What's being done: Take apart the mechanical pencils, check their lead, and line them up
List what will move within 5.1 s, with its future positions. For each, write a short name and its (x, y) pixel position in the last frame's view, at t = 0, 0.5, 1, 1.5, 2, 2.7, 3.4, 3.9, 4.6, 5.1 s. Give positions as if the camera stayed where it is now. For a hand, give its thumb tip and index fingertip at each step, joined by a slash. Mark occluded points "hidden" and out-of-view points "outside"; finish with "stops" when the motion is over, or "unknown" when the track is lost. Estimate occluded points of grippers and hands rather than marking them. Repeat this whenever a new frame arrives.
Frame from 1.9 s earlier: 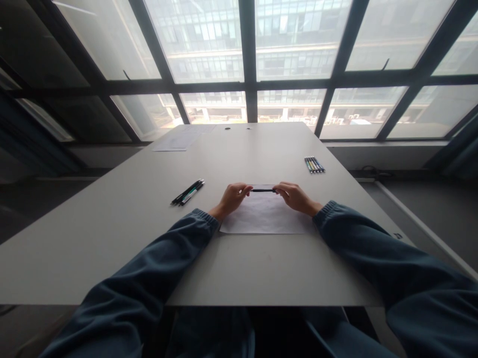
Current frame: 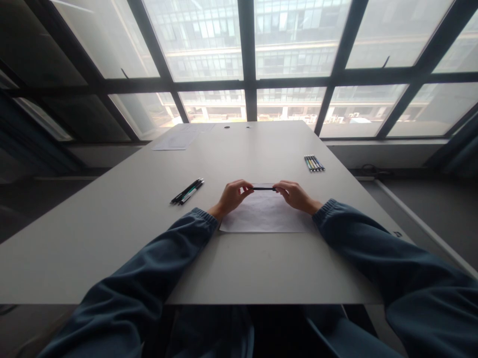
dark blue mechanical pencil: (263, 189) (263, 189) (264, 188) (264, 188) (263, 184) (288, 190) (291, 191) (285, 184) (293, 182) (290, 185)
left hand: (255, 190)/(253, 190) (251, 185)/(248, 197) (254, 189)/(251, 194) (254, 190)/(253, 192) (249, 182)/(248, 190) (251, 189)/(253, 197) (249, 184)/(251, 191) (252, 196)/(255, 191) (258, 208)/(262, 192) (258, 207)/(262, 192)
right hand: (278, 188)/(272, 190) (277, 189)/(272, 191) (278, 189)/(273, 191) (279, 187)/(274, 191) (275, 186)/(275, 183) (292, 167)/(290, 176) (295, 168)/(294, 176) (301, 164)/(282, 174) (273, 185)/(278, 188) (275, 188)/(281, 191)

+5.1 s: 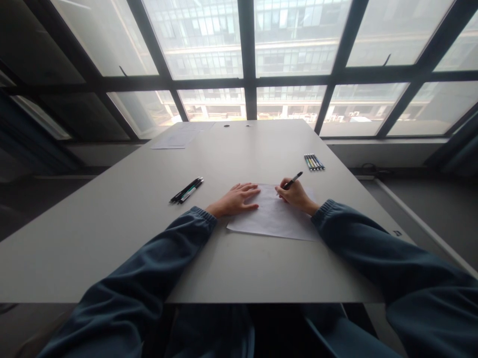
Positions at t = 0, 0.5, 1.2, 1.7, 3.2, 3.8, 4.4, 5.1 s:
dark blue mechanical pencil: (290, 184) (289, 183) (288, 185) (273, 186) (265, 182) (276, 165) (339, 151) (323, 162)
left hand: (258, 207)/(262, 191) (258, 207)/(262, 191) (254, 193)/(257, 188) (256, 194)/(258, 190) (250, 185)/(250, 186) (245, 184)/(248, 178) (243, 185)/(248, 180) (244, 186)/(248, 185)
right hand: (275, 188)/(281, 190) (275, 189)/(281, 191) (280, 179)/(277, 183) (274, 190)/(268, 186) (282, 177)/(277, 180) (287, 172)/(286, 171) (340, 161)/(341, 160) (327, 166)/(328, 167)

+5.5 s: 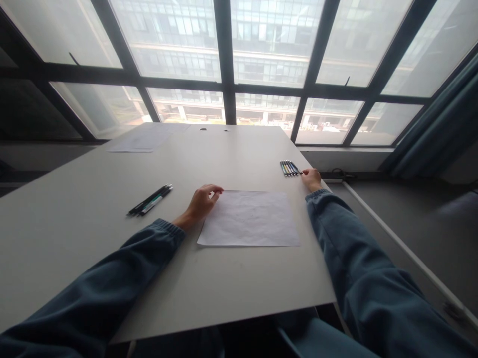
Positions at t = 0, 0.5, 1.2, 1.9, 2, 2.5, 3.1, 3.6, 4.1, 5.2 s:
black mechanical pencil: (152, 201) (152, 201) (152, 201) (152, 201) (152, 201) (152, 201) (152, 201) (152, 201) (155, 198) (185, 193)
left hand: (219, 193)/(223, 193) (220, 194)/(224, 193) (220, 194)/(225, 194) (220, 195)/(225, 195) (221, 195)/(225, 195) (228, 200)/(233, 194) (228, 199)/(231, 196) (172, 184)/(168, 184) (175, 190)/(168, 189) (204, 170)/(201, 173)
right hand: (302, 175)/(301, 173) (301, 175)/(300, 172) (303, 174)/(301, 170) (302, 173)/(300, 169) (304, 172)/(301, 168) (282, 174)/(275, 174) (260, 199)/(255, 202) (260, 199)/(256, 201) (259, 199)/(256, 201) (261, 194)/(257, 196)

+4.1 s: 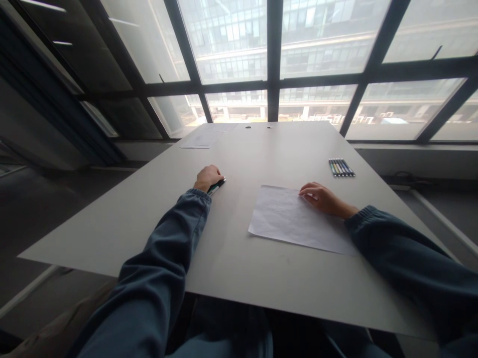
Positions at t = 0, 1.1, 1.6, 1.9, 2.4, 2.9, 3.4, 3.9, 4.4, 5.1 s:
black mechanical pencil: (216, 185) (256, 182) (302, 186) (296, 179) (293, 176) (292, 174) (291, 172) (291, 174) stops
left hand: (225, 180)/(220, 178) (254, 164)/(251, 166) (278, 177)/(276, 178) (273, 179)/(271, 179) (273, 180)/(271, 185) (271, 184)/(270, 186) (271, 189)/(271, 186) (271, 191)/(271, 188) stops
right hand: (303, 196)/(299, 198) (306, 191)/(301, 193) (305, 186)/(301, 190) (311, 180)/(306, 183) (307, 184)/(307, 183) (305, 187)/(306, 188) (307, 189)/(307, 190) (310, 189)/(308, 190) (310, 188)/(309, 189) (313, 191)/(311, 192)

